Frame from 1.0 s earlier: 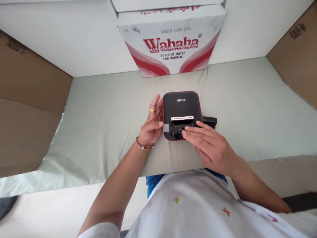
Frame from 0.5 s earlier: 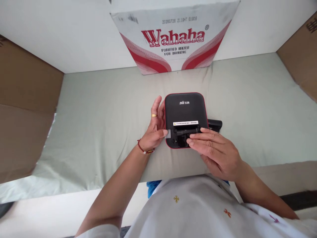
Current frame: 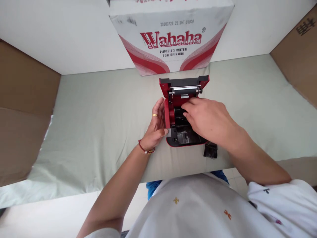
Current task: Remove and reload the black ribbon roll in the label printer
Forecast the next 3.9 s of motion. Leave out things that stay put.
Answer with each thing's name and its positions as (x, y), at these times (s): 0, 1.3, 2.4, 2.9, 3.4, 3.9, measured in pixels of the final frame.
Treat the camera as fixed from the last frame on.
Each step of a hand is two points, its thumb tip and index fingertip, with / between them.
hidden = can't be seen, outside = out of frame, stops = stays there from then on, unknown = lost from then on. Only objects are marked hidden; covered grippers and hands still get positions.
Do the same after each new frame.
black ribbon roll: (181, 117) (185, 118) (223, 131) (241, 128) stops
black ribbon roll: (211, 149) (211, 149) (211, 149) (211, 134) (186, 125) (182, 117)
left hand: (169, 133)/(163, 98) (169, 131)/(168, 101) (168, 130)/(168, 101) (169, 130)/(169, 102) (169, 131)/(169, 102) (168, 131)/(163, 106)
right hand: (187, 113)/(183, 114) (189, 111)/(186, 106) (220, 124)/(215, 123) (215, 129)/(209, 125) (192, 116)/(186, 111) (191, 112)/(186, 111)

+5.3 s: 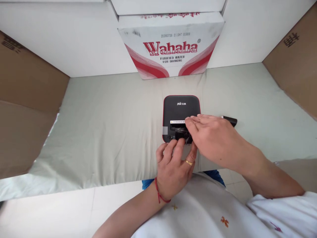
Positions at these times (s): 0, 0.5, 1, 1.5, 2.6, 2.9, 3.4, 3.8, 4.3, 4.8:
black ribbon roll: (230, 122) (230, 122) (230, 122) (230, 122) (230, 122) (226, 130) (225, 127) (206, 137) (180, 130) (172, 118)
black ribbon roll: hidden hidden hidden (179, 119) (211, 131) (199, 150) stops
left hand: (188, 154)/(196, 145) (176, 151)/(173, 132) (167, 131)/(160, 97) (167, 131)/(163, 104) (165, 129)/(166, 104) stops
right hand: (198, 130)/(185, 125) (195, 143)/(181, 136) (200, 151)/(186, 141) (186, 120)/(180, 121) (213, 128)/(211, 125) (230, 120)/(225, 116) (228, 122)/(224, 116) (210, 133)/(202, 128) (190, 120)/(181, 113) (182, 112)/(177, 108)

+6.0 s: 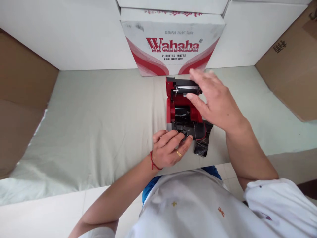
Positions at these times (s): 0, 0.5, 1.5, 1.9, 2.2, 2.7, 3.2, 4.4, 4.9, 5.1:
black ribbon roll: (182, 114) hidden hidden (184, 114) (181, 115) (222, 116) (226, 140) stops
black ribbon roll: (205, 136) (205, 136) (205, 136) (205, 136) (205, 136) (205, 136) (204, 130) (182, 114) (183, 119) hidden
left hand: (185, 138)/(193, 140) (185, 141)/(193, 141) (171, 127)/(157, 96) (170, 128)/(165, 100) (170, 128)/(166, 100) (169, 127)/(165, 100) (169, 126)/(166, 101) (181, 142)/(184, 123) (183, 140)/(192, 139) (185, 139)/(192, 140)
right hand: (190, 94)/(181, 75) (201, 127)/(192, 127) (201, 143)/(187, 140) (189, 108)/(182, 110) (181, 109)/(181, 113) (221, 118)/(220, 114) (208, 125)/(204, 121) (186, 106)/(182, 107) (199, 100)/(187, 88) (203, 119)/(188, 114)

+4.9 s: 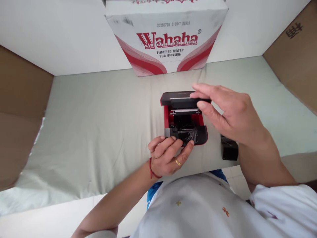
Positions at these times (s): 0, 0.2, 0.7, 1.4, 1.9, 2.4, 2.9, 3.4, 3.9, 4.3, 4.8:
black ribbon roll: (229, 147) (229, 147) (229, 147) (229, 147) (229, 147) (229, 147) (229, 147) (233, 132) (221, 138) (197, 135) (178, 119)
black ribbon roll: (183, 122) hidden hidden hidden (182, 118) (183, 117) (215, 135) (211, 158) stops
left hand: (183, 145)/(192, 144) (185, 144)/(193, 145) (183, 146)/(197, 148) (169, 134)/(156, 99) (170, 134)/(162, 104) (170, 135)/(163, 103) (167, 133)/(162, 104) (168, 133)/(162, 104) (168, 133)/(163, 105) stops
right hand: (198, 103)/(184, 89) (203, 123)/(186, 119) (200, 129)/(195, 133) (204, 148)/(188, 144) (185, 113)/(179, 114) (189, 119)/(184, 115) (220, 127)/(215, 121) (232, 126)/(224, 121) (214, 131)/(205, 125) (195, 120)/(181, 113) (181, 110)/(177, 109)

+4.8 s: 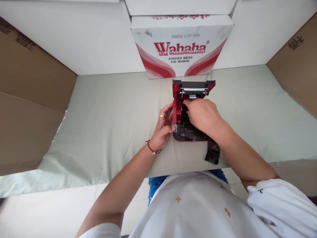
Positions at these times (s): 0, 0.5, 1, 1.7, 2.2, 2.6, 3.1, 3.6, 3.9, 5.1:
black ribbon roll: (187, 114) (191, 114) (191, 115) hidden hidden hidden hidden hidden hidden (242, 115)
left hand: (176, 130)/(173, 106) (184, 151)/(194, 147) (186, 144)/(198, 144) (187, 145)/(200, 144) (188, 144)/(197, 144) (167, 127)/(169, 106) (173, 124)/(172, 107) (175, 127)/(168, 99) (177, 127)/(169, 100) (175, 126)/(174, 104)
right hand: (188, 110)/(183, 109) (204, 145)/(191, 141) (202, 90)/(196, 74) (210, 127)/(196, 120) (208, 123)/(204, 130) (210, 124)/(205, 130) (205, 124)/(198, 127) (204, 144)/(192, 137) (203, 139)/(190, 137) (237, 113)/(238, 111)

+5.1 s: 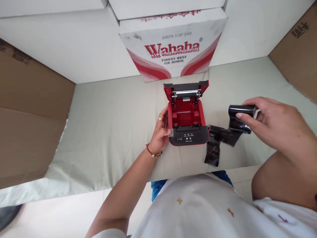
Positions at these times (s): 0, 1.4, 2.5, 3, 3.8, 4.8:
black ribbon roll: (240, 115) (239, 124) stops
black ribbon roll: (214, 141) (182, 117) (186, 118) hidden hidden (184, 120)
left hand: (171, 130)/(169, 107) (172, 131)/(169, 107) (187, 145)/(200, 138) (191, 148)/(201, 141) (173, 141)/(169, 129) (172, 132)/(163, 106)
right hand: (235, 112)/(237, 110) (188, 114)/(182, 108) (198, 96)/(189, 71) (202, 127)/(189, 128) (208, 148)/(194, 146) (189, 113)/(184, 113)

